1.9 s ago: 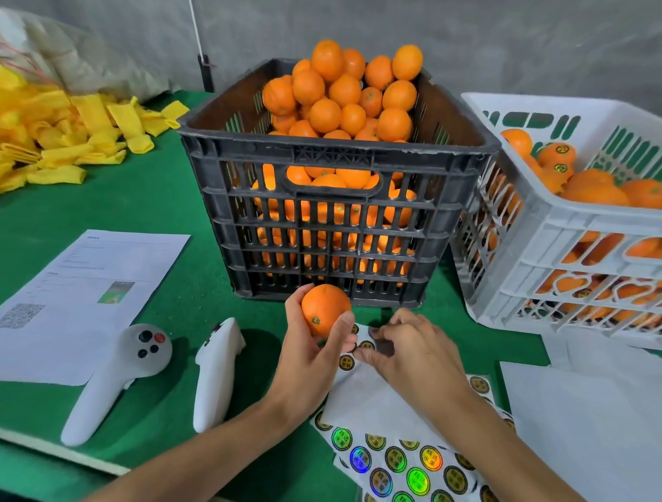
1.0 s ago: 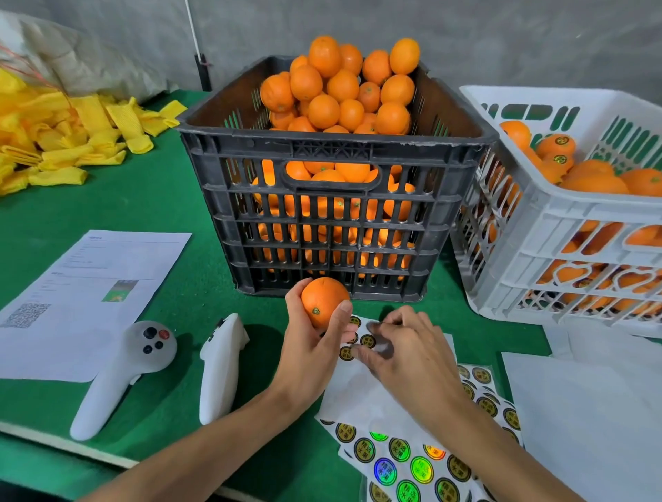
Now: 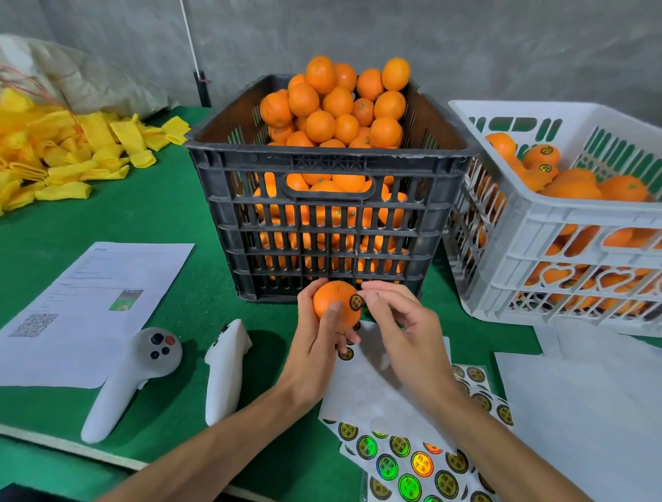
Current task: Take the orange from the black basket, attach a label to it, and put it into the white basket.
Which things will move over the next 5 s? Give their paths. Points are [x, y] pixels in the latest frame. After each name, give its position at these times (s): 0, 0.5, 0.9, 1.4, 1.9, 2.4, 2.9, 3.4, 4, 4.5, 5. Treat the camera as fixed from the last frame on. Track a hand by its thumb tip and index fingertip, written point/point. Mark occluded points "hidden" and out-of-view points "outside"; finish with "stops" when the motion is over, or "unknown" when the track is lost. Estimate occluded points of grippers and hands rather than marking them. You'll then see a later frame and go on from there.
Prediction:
orange: [337, 305] [350, 240] [524, 123] [573, 175] [573, 175] [573, 175] [573, 175] [573, 175] [573, 175] [573, 175] hidden
orange: hidden hidden hidden hidden hidden [410, 55] [339, 288] [320, 307] [333, 309] [400, 215] [609, 175]
round holographic sticker: [356, 302] [469, 204] [622, 72] [659, 138] [659, 138] hidden hidden hidden hidden hidden hidden
left hand: [337, 300]/[330, 281] [394, 230]/[373, 206] [619, 38]/[580, 46] unknown
right hand: [372, 297]/[359, 295] [373, 280]/[394, 215] [558, 112]/[660, 54] [431, 139]/[418, 147] [430, 144]/[421, 153] [432, 96]/[433, 80] [385, 287]/[370, 293] [342, 335]/[349, 315] [358, 293]/[352, 294] [394, 244]/[436, 192] [497, 123]/[503, 106]

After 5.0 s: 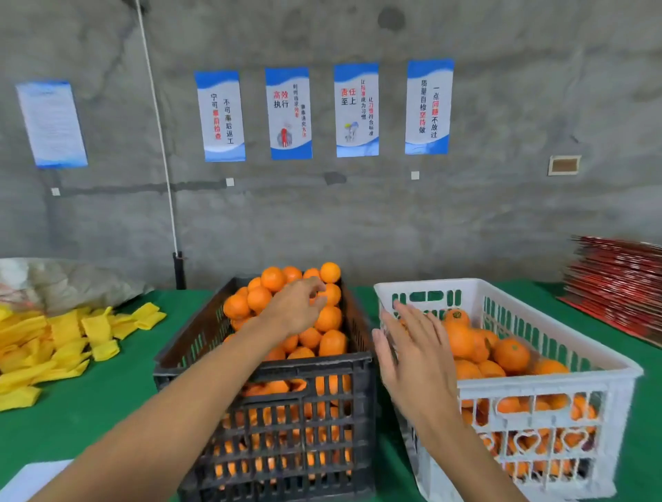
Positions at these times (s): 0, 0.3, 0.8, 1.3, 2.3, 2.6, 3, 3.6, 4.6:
orange: [452, 374] [528, 347] hidden hidden hidden hidden hidden hidden hidden
orange: hidden hidden [274, 320] [276, 441] outside outside outside [325, 438] hidden
left hand: [323, 296]/[323, 290] [291, 359]/[294, 340] [279, 339]/[287, 317] [301, 464]/[275, 410] outside outside outside [351, 464]/[326, 401] [329, 328]/[329, 302]
right hand: [383, 333]/[388, 316] [345, 332]/[340, 360] [348, 336]/[344, 361] [302, 455]/[296, 427] outside outside outside [310, 474]/[340, 414] [333, 341]/[326, 335]

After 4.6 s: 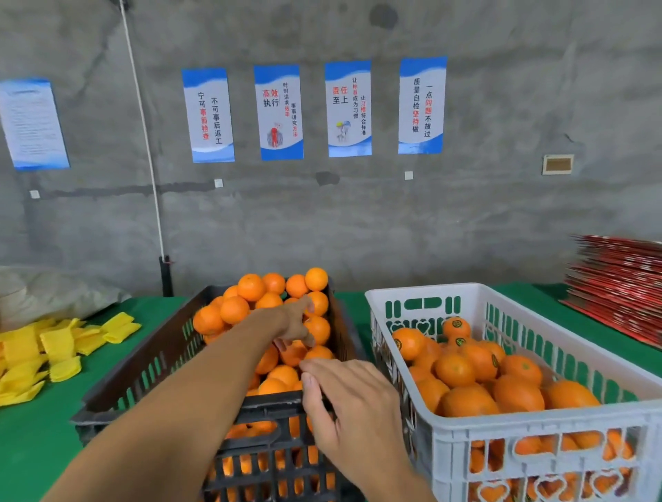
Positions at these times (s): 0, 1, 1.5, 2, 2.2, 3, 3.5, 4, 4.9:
orange: hidden outside outside outside outside outside outside outside [372, 354]
left hand: [314, 344]/[314, 314] outside outside outside outside outside outside outside [330, 384]/[341, 337]
right hand: [311, 372]/[303, 363] outside outside outside outside outside outside outside [362, 386]/[405, 332]

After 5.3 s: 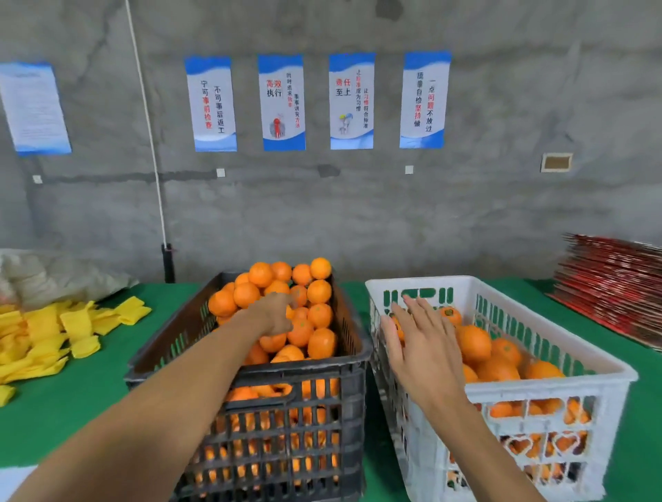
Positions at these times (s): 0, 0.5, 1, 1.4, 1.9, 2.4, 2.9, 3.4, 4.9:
orange: hidden hidden [329, 309] [287, 495] outside outside outside outside hidden
left hand: [290, 327]/[293, 305] [328, 356]/[331, 332] [346, 330]/[337, 283] outside/[282, 487] outside outside outside/[280, 494] outside [362, 308]/[375, 271]
right hand: [391, 319]/[397, 307] [383, 322]/[393, 308] [370, 348]/[371, 318] outside outside outside outside outside [412, 322]/[438, 292]

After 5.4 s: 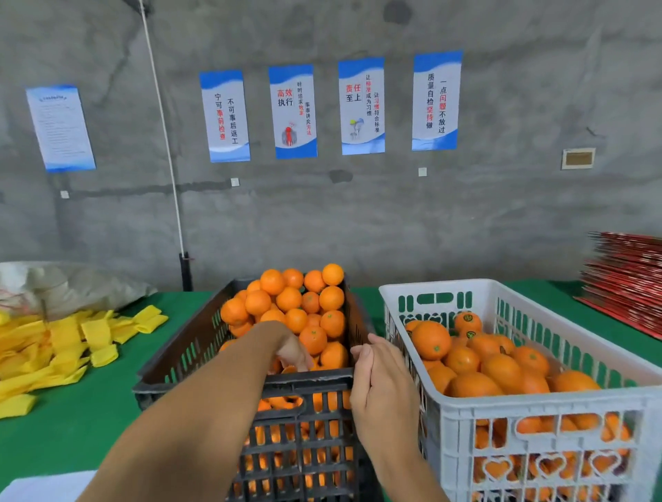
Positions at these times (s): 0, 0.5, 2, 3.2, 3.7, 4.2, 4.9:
orange: hidden [300, 319] outside hidden [469, 359] stops
orange: [272, 282] [272, 282] [272, 282] [272, 282] [272, 282] [268, 287] [289, 485]
right hand: [376, 349]/[359, 355] [371, 349]/[354, 352] outside [413, 340]/[437, 310] [301, 338]/[316, 313] [301, 338]/[319, 322] outside/[300, 455]

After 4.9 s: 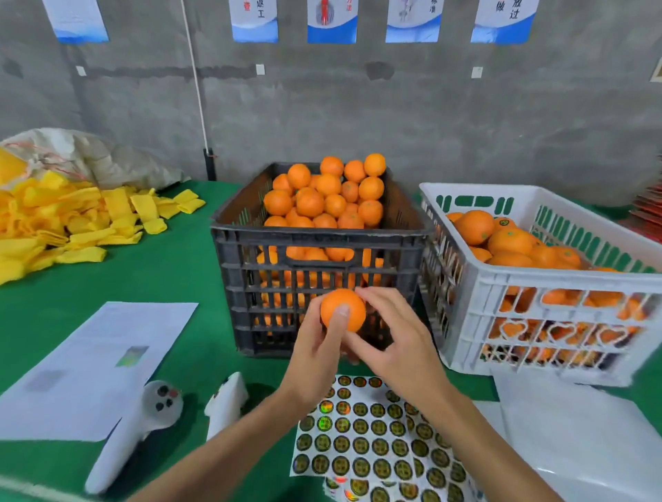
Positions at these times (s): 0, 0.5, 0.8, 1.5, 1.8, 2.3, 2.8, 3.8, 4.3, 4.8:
orange: [342, 311] [323, 347] [321, 348] [314, 348] [329, 350] [397, 287] hidden hidden hidden hidden
orange: hidden hidden hidden hidden hidden hidden hidden hidden [353, 182] [338, 349]
full sticker sheet: [354, 430] [350, 431] [349, 430] [349, 433] [358, 415] stops
round holographic sticker: hidden hidden hidden [337, 383] [370, 339] hidden hidden hidden hidden hidden
left hand: [347, 307]/[352, 297] [322, 340]/[331, 345] [314, 339]/[327, 345] [310, 339]/[323, 346] [335, 346]/[330, 334] [391, 315]/[407, 259] [401, 198]/[407, 165] unknown
right hand: [344, 331]/[352, 291] [335, 405]/[337, 372] [335, 399]/[337, 381] [339, 396]/[339, 392] [377, 339]/[369, 339] [386, 305]/[410, 266] [465, 195]/[477, 174] [362, 202]/[365, 212] [356, 193]/[366, 170] [354, 356]/[350, 342]

